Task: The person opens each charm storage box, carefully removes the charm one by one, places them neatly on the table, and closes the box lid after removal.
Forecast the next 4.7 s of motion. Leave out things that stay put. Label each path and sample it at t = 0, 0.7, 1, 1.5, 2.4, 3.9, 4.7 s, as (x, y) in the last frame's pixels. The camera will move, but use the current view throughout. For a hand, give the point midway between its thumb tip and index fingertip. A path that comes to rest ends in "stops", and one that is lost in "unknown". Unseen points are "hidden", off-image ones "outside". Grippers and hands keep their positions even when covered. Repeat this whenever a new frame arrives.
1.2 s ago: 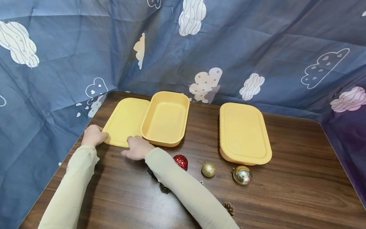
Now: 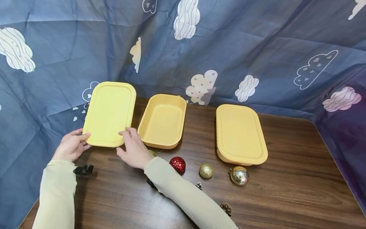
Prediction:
yellow plastic box lid: (110, 114) (125, 105) (133, 104) (146, 104) (162, 111) (162, 119) (163, 119)
right hand: (125, 140) (146, 129) (155, 128) (169, 126) (184, 129) (183, 133) (182, 134)

